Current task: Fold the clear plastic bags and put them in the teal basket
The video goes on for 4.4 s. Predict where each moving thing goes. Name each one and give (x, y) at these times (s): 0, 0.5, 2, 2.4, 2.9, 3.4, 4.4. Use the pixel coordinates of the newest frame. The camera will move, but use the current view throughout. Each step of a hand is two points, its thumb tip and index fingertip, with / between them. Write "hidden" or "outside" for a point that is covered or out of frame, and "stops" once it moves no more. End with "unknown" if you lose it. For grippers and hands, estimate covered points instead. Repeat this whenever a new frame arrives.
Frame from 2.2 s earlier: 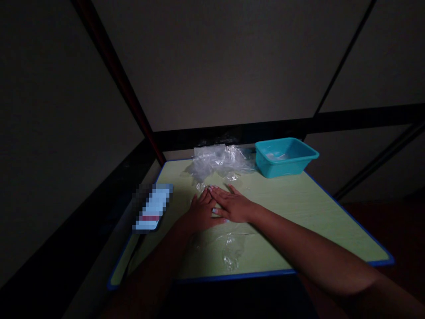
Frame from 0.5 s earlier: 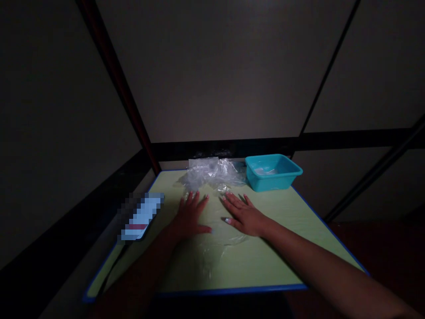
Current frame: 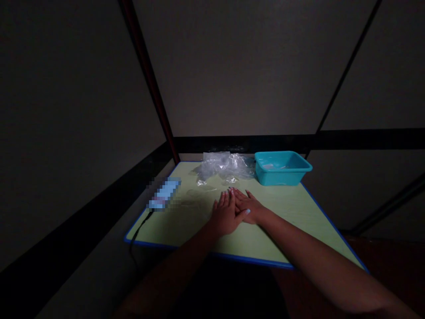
clear plastic glove-shaped bag: (209, 206) (213, 207) (215, 210) (211, 212) (211, 210) (218, 210) (213, 203)
left hand: (248, 211)/(233, 193) (208, 221)/(197, 204) (213, 190)/(211, 182) (217, 193)/(218, 185) (208, 187)/(206, 176) (211, 212)/(211, 189) (192, 173)/(190, 177)
right hand: (232, 209)/(228, 193) (228, 207)/(229, 190) (224, 213)/(229, 189) (216, 218)/(220, 191) (222, 211)/(222, 193) (230, 211)/(229, 191) (235, 198)/(233, 190)

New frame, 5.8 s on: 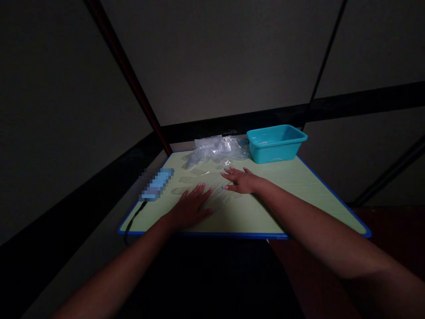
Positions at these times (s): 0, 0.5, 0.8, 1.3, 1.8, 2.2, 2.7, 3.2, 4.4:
left hand: (212, 211)/(212, 190) (191, 231)/(201, 218) (191, 238)/(203, 226) (188, 245)/(200, 230) (192, 243)/(203, 222) (191, 242)/(200, 222) (191, 244)/(204, 227) (186, 242)/(199, 220) (194, 212)/(207, 215)

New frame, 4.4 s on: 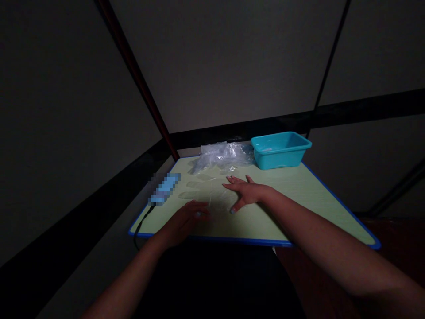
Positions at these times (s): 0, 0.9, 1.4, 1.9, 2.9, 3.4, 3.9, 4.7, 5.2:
left hand: (200, 216)/(212, 220) (196, 197)/(207, 200) (199, 197)/(206, 195) (204, 205)/(209, 192) (210, 210)/(209, 191) (210, 211)/(209, 192) (210, 211)/(208, 191) (212, 216)/(215, 205) (215, 220)/(219, 204)
right hand: (232, 213)/(223, 184) (230, 204)/(225, 180) (226, 190)/(222, 183) (226, 203)/(235, 201) (229, 193)/(235, 193) (228, 201)/(227, 187) (222, 193)/(215, 190) (223, 205)/(215, 201) (228, 201)/(222, 185)

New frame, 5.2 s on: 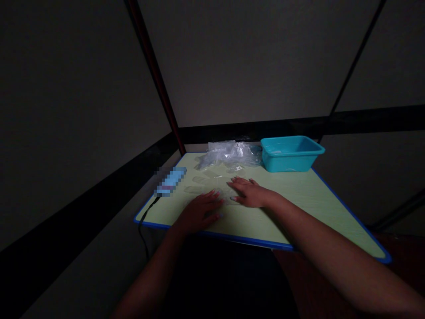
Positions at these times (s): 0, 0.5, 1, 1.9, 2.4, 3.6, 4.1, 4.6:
left hand: (220, 216)/(224, 201) (219, 218)/(225, 203) (219, 220)/(226, 206) (221, 226)/(228, 208) (221, 225)/(228, 205) (205, 172)/(204, 171) (207, 168)/(206, 169) (205, 183)/(203, 182)

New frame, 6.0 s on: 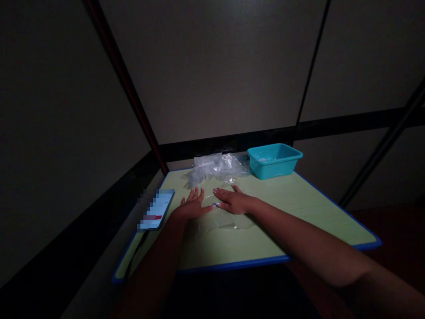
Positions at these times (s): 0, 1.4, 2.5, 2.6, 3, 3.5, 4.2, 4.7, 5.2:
clear plastic glove-shaped bag: (218, 213) (218, 202) (215, 203) (216, 203) (217, 204) (217, 205) (221, 211) stops
left hand: (214, 207)/(204, 190) (191, 189)/(190, 193) (189, 177)/(193, 182) (189, 176)/(192, 182) (186, 174)/(189, 179) (193, 181)/(192, 183) (227, 223)/(214, 191) (225, 214)/(213, 186) (226, 221)/(216, 192)
right hand: (217, 205)/(212, 193) (233, 187)/(234, 181) (233, 188)/(232, 182) (233, 188)/(232, 181) (233, 188)/(232, 181) (232, 189)/(231, 182) (221, 207)/(216, 192) (238, 218)/(226, 188) (229, 227)/(218, 196)

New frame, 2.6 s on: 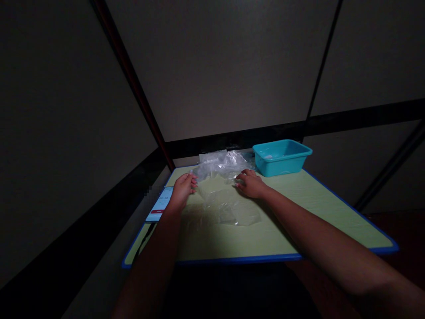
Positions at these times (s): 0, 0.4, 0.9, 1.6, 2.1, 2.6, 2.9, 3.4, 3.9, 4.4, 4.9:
clear plastic glove-shaped bag: (219, 199) (220, 201) (220, 201) (223, 208) (226, 204) (225, 207) (224, 207) (226, 211) (222, 206) (229, 213) (229, 212)
left hand: (192, 173)/(196, 178) (190, 170)/(193, 175) (197, 177)/(196, 179) (229, 219)/(218, 188) (227, 211)/(216, 183) (228, 217)/(219, 188) (223, 218)/(216, 187) (223, 225)/(218, 189) (225, 220)/(217, 186) (226, 227)/(219, 191) (221, 206)/(213, 185)
right hand: (236, 185)/(236, 178) (236, 185)/(236, 178) (235, 186)/(235, 179) (224, 204)/(220, 189) (239, 214)/(229, 185) (231, 223)/(221, 192) (229, 226)/(219, 195) (243, 236)/(222, 194) (227, 222)/(220, 190) (248, 236)/(222, 196) (226, 213)/(220, 190)

